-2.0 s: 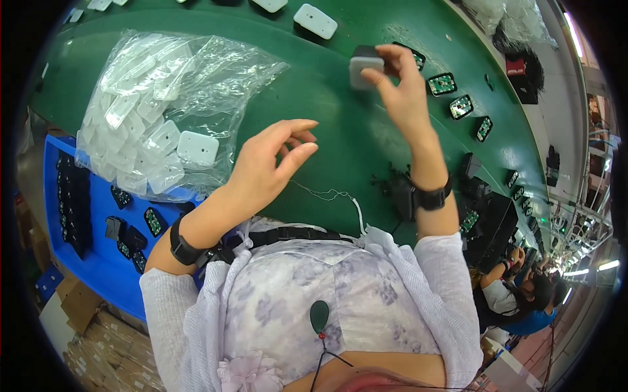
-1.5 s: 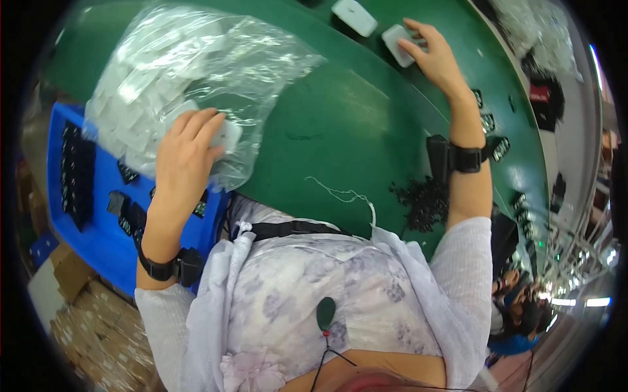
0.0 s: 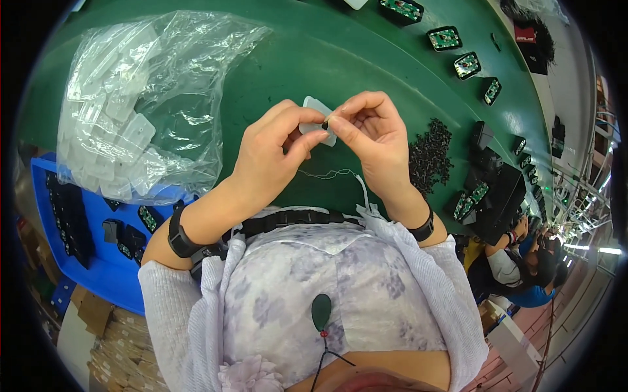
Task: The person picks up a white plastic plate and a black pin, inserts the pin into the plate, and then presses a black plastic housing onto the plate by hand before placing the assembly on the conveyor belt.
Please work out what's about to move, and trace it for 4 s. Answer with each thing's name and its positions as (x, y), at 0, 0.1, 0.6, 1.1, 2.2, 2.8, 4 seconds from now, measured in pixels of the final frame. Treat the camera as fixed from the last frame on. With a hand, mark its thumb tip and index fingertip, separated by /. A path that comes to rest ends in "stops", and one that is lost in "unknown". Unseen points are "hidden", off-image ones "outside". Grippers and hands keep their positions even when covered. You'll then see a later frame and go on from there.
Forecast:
white plastic plate: (319, 120) (319, 120) (321, 119) (324, 112) (332, 125) (296, 95) (327, 98)
small black pin: (325, 124) (324, 126) (319, 120) (316, 121) (323, 124) (293, 88) (331, 95)
black plastic housing: (400, 10) (400, 10) (400, 10) (400, 10) (400, 10) outside (359, 83)
left hand: (321, 134)/(320, 122) (318, 133)/(317, 124) (312, 126)/(313, 106) (313, 127)/(313, 121) (304, 115)/(321, 108) (293, 69)/(291, 65) (300, 105)/(324, 71)
right hand: (335, 123)/(346, 107) (334, 123)/(342, 105) (330, 127)/(337, 121) (324, 125)/(330, 124) (331, 127)/(338, 114) (386, 5)/outside (373, 98)/(373, 70)

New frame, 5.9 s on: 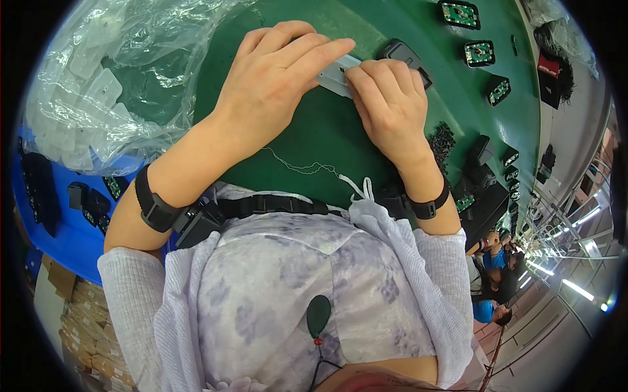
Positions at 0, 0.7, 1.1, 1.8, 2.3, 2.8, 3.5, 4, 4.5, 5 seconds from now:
white plastic plate: (339, 75) (336, 71) (348, 70) (369, 71) (372, 73) outside outside stops
small black pin: (342, 70) hidden hidden (374, 72) hidden hidden hidden hidden hidden hidden
black plastic housing: (405, 61) (377, 68) (340, 76) (362, 48) (356, 46) outside hidden hidden hidden hidden
white plastic plate: hidden hidden hidden hidden hidden hidden (105, 85) (195, 38) (343, 118) (331, 112)
small black pin: hidden hidden hidden hidden hidden hidden hidden hidden (394, 110) (338, 106)
right hand: (352, 82)/(353, 74) (378, 90)/(394, 56) (351, 92)/(353, 60) (389, 72)/(388, 32) (371, 69)/(380, 31) outside (466, 3)/outside (408, 137)/(413, 130) (399, 119)/(403, 107) (344, 114)/(349, 108)

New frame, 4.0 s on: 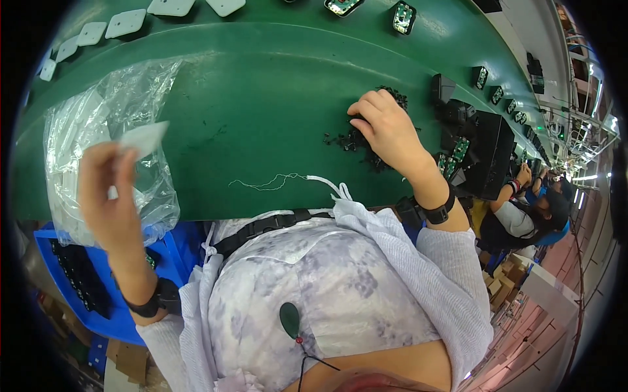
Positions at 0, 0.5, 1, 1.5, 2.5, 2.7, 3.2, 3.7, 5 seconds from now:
white plastic plate: (143, 140) (266, 139) (252, 138) (260, 142) (256, 114) (252, 115) (262, 127) (213, 114) hidden
small black pin: hidden (308, 108) (259, 132) (268, 141) (261, 126) (256, 127) (260, 133) (212, 110) hidden
black plastic housing: outside outside outside hidden hidden hidden hidden outside (237, 111)
left hand: (127, 155)/(120, 150) (256, 139)/(260, 127) (254, 140)/(254, 128) (265, 147)/(264, 139) (260, 132)/(258, 130) (254, 131)/(252, 131) (257, 139)/(259, 130) (191, 103)/(200, 92) (211, 130)/(237, 95)
right hand: (357, 122)/(356, 112) (316, 112)/(314, 101) (267, 136)/(267, 129) (281, 139)/(281, 131) (267, 127)/(274, 122) (265, 129)/(273, 123) (274, 133)/(283, 122) outside (270, 119)/(251, 98)

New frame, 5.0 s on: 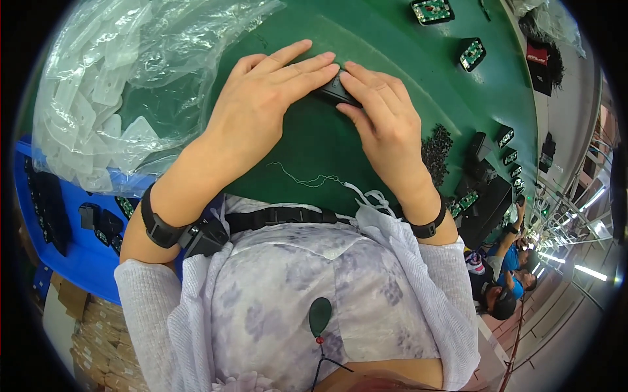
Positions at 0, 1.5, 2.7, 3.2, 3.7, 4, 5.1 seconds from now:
black plastic housing: (336, 88) (503, 264) hidden hidden hidden hidden hidden
white plastic plate: hidden hidden (140, 131) (306, 114) (344, 125) (340, 127) (344, 107)
small black pin: hidden hidden hidden hidden (368, 121) (344, 125) (333, 115)
left hand: (282, 87)/(331, 67) (414, 266)/(447, 204) (132, 138)/(125, 122) (291, 116)/(293, 89) (327, 119)/(344, 107) (333, 125)/(349, 116) (331, 120)/(333, 115)
right hand: (346, 106)/(345, 78) (490, 283)/(533, 250) (442, 15)/outside (418, 137)/(428, 133) (376, 127)/(371, 110) (354, 128)/(355, 101) (340, 119)/(345, 120)

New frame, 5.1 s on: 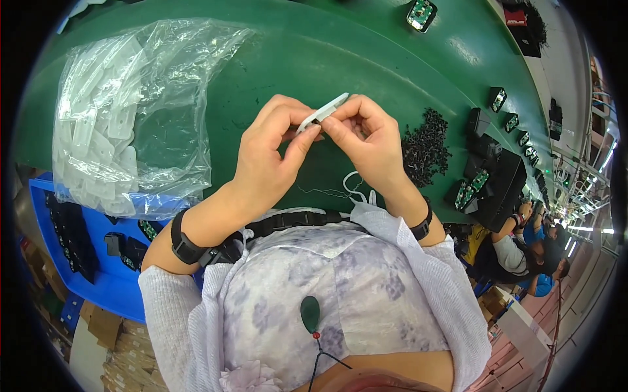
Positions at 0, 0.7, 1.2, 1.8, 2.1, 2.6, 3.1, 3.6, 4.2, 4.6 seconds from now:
white plastic plate: (323, 112) (330, 126) (277, 105) (303, 99) (292, 104) (305, 105) (320, 106) (465, 270) (444, 148) outside
small black pin: (316, 122) (324, 130) (274, 100) (307, 97) (311, 99) (319, 102) (328, 106) hidden hidden hidden
black plastic housing: outside outside outside (369, 53) (317, 104) (281, 99) (301, 82) (435, 266) (422, 135) outside
left hand: (313, 126)/(315, 121) (316, 130)/(323, 128) (265, 83)/(273, 78) (283, 120)/(288, 76) (271, 118)/(286, 76) (263, 130)/(289, 97) (303, 125)/(293, 107) (428, 257)/(416, 219) (371, 216)/(360, 132) (131, 131)/(110, 117)
right hand: (323, 123)/(328, 124) (329, 135)/(341, 125) outside (372, 63)/(377, 37) (339, 113)/(334, 82) (325, 119)/(307, 93) (340, 113)/(327, 73) (462, 252)/(529, 188) (458, 132)/(489, 83) outside

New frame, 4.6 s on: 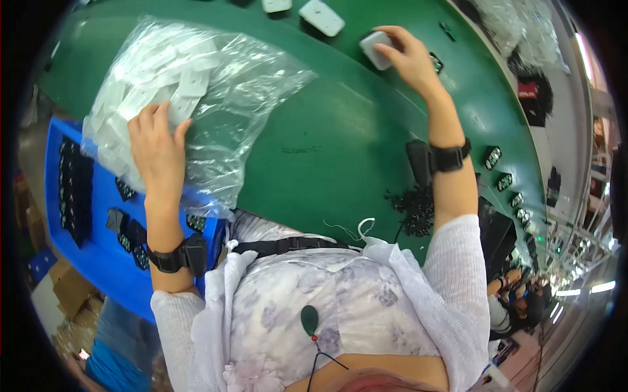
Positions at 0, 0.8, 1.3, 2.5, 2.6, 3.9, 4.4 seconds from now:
white plastic plate: (378, 50) (351, 30) stops
black plastic housing: (374, 39) hidden hidden hidden hidden (338, 35) (338, 35)
white plastic plate: (179, 111) (162, 114) (217, 105) (316, 112) (321, 114) (332, 150) (347, 169)
small green circuit board: (447, 31) (447, 31) hidden (526, 250) (518, 266) hidden hidden
left hand: (179, 121)/(165, 100) (176, 106)/(156, 93) (221, 127)/(187, 109) (309, 131)/(306, 107) (313, 132)/(311, 109) (327, 152)/(323, 134) (339, 157)/(334, 157)
right hand: (379, 45)/(380, 30) (415, 33)/(423, 31) (415, 25)/(420, 19) (518, 243)/(523, 241) (510, 257)/(514, 256) (445, 175)/(449, 171) (432, 163)/(437, 162)

